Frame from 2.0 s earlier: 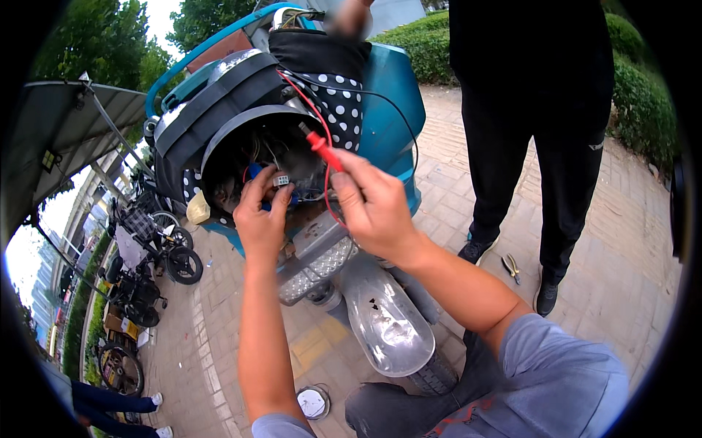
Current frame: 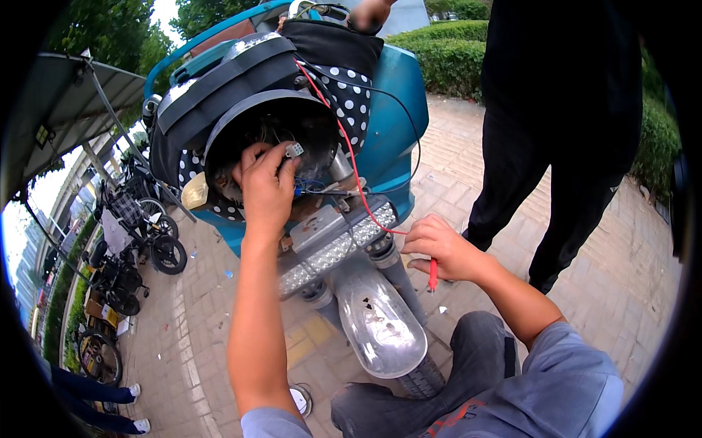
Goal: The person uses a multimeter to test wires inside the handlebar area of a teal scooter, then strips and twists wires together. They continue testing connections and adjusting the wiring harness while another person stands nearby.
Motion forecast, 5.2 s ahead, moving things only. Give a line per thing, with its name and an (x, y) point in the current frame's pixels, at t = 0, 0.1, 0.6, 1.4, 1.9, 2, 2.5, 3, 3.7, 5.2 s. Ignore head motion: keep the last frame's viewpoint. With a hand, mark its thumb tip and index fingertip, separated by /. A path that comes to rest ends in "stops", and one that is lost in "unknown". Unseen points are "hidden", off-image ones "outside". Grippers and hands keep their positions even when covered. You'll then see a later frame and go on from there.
red multimeter test probe: (433, 270) (448, 308) (448, 308) hidden hidden hidden hidden hidden hidden hidden
left hand: (296, 161)/(290, 144) (288, 165)/(284, 147) (303, 204)/(300, 172) unknown
right hand: (417, 267)/(404, 250) (441, 273)/(423, 255) (459, 292)/(454, 280) (458, 431)/(455, 414) (577, 392)/(577, 379) (558, 397)/(561, 386) (363, 199)/(367, 189) (329, 212)/(338, 213) (339, 221)/(331, 218) (328, 219)/(328, 216)

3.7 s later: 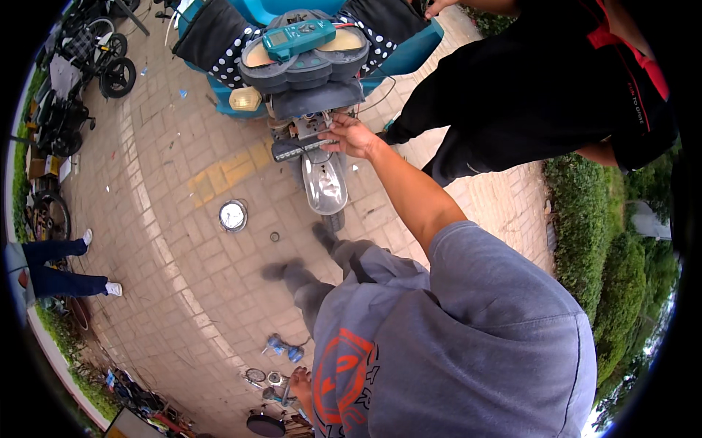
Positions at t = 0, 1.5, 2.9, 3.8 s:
left hand: (297, 370)/(299, 366) (292, 362)/(294, 361) (300, 359)/(302, 355) (248, 395)/(251, 392)
right hand: (328, 127)/(322, 118) (323, 126)/(321, 119) (316, 240)/(319, 232) (149, 287)/(151, 283)

